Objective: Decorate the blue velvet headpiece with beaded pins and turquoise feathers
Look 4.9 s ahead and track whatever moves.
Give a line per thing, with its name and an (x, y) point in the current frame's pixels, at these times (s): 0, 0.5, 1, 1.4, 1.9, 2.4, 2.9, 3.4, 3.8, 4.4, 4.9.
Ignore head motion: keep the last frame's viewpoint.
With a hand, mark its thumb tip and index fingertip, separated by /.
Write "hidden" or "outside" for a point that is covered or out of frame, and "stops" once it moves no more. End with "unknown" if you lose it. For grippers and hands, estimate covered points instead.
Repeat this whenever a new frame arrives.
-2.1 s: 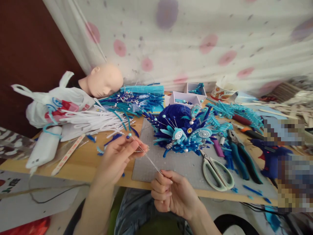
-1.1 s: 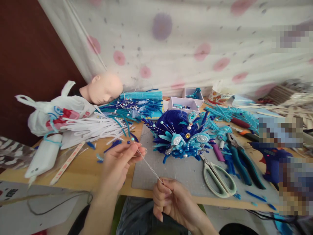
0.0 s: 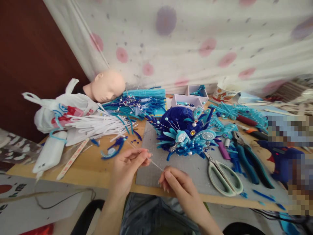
bead-tipped wire pins: (147, 157) (145, 160) (144, 164) (144, 160) (144, 162) (148, 161) (154, 165) (157, 162) (162, 164) (156, 163) (153, 163)
left hand: (150, 151)/(147, 152) (143, 153)/(148, 153) (147, 153)/(146, 149) (147, 149)/(128, 137) (152, 159)/(155, 156) (157, 166)/(154, 164) (163, 168)/(161, 165) (167, 172)/(169, 167) (165, 172)/(172, 169) (163, 167)/(170, 173) (158, 164)/(166, 171)
right hand: (164, 169)/(160, 185) (161, 179)/(164, 194) (154, 178)/(156, 197) (154, 174)/(150, 190) (154, 173)/(151, 190) (161, 177)/(160, 195) (163, 192)/(158, 187) (164, 185)/(165, 186) (163, 175)/(171, 183) (163, 175)/(167, 187) (162, 171)/(162, 188)

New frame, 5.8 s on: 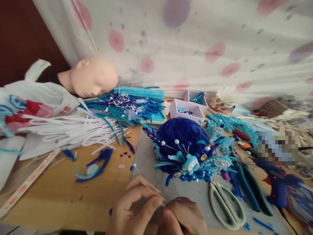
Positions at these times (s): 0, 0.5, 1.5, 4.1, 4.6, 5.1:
bead-tipped wire pins: (148, 187) (155, 142) (165, 151) (159, 148) (160, 151) (162, 154)
left hand: (157, 195)/(162, 205) (161, 146)/(169, 144) (182, 156)/(179, 157) (149, 151)/(154, 146) (154, 147)/(151, 147) (153, 150)/(157, 142)
right hand: (162, 209)/(158, 230) (142, 215)/(145, 234) (159, 204)/(156, 217) unknown

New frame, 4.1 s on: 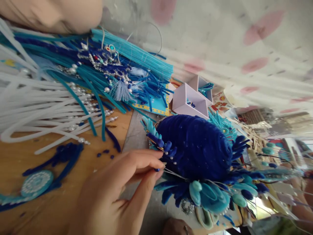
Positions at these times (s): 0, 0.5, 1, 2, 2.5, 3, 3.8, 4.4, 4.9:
bead-tipped wire pins: (171, 172) (175, 180) (172, 179) (168, 176) (173, 181) hidden outside outside outside
left hand: (151, 169)/(165, 169) (163, 169)/(160, 171) (159, 170)/(168, 157) (160, 181)/(151, 150) (176, 177)/(165, 170) unknown

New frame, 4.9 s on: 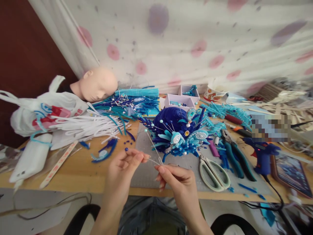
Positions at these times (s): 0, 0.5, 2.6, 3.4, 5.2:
bead-tipped wire pins: (149, 153) (151, 151) (160, 136) (156, 128) (161, 151)
left hand: (143, 152)/(141, 156) (158, 158)/(158, 156) (165, 136)/(167, 135) (158, 126)/(158, 127) (164, 147)/(157, 149)
right hand: (157, 167)/(153, 173) (153, 169)/(152, 180) (158, 186)/(155, 190) (191, 146)/(206, 135) unknown

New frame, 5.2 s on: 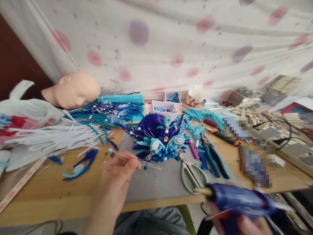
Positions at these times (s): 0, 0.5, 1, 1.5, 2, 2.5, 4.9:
bead-tipped wire pins: (137, 161) (134, 170) (131, 170) (128, 167) (130, 167) (135, 162) (110, 193)
blue hot glue gun: hidden (212, 197) (206, 196) (206, 195) (197, 199) (201, 200) (199, 188)
left hand: (139, 157)/(133, 160) (145, 168)/(140, 170) (141, 169)/(139, 172) (135, 165)/(129, 167) (136, 164)/(132, 167) (133, 160)/(129, 161) (121, 187)/(127, 188)

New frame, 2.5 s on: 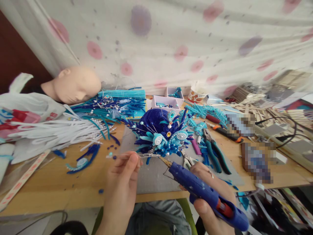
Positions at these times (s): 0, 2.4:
bead-tipped wire pins: (138, 156) (115, 186)
blue hot glue gun: (205, 194) (203, 183)
left hand: (136, 154)/(132, 155) (125, 180)/(131, 182)
right hand: (195, 204)/(189, 196) (198, 186)/(188, 171)

